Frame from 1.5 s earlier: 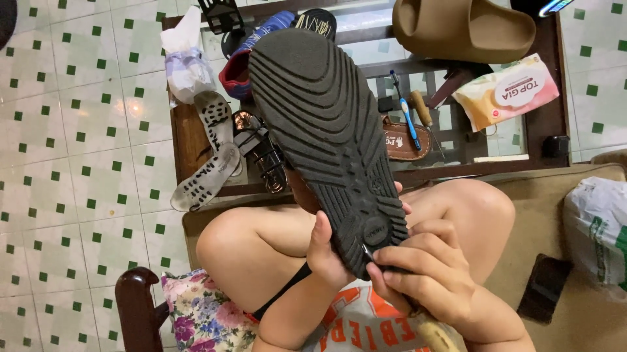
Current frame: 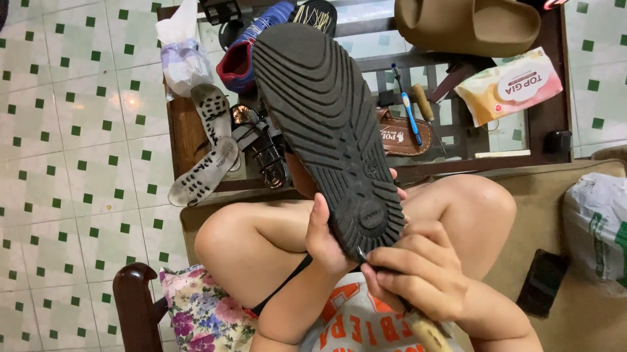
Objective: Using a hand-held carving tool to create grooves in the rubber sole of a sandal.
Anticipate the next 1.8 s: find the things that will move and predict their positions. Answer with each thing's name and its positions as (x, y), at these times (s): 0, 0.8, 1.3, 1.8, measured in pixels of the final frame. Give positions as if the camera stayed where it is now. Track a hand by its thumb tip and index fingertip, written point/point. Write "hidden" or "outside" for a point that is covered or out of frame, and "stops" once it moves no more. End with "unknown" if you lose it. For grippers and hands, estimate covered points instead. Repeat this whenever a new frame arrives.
wooden-handled carving tool: (409, 311) (417, 309) (427, 309) (435, 312)
left hand: (319, 197)/(379, 169) (317, 197)/(373, 164) (314, 194)/(371, 162) (311, 195)/(369, 160)
right hand: (373, 265)/(384, 277) (373, 266)/(385, 279) (379, 265)/(395, 278) (385, 269)/(402, 283)

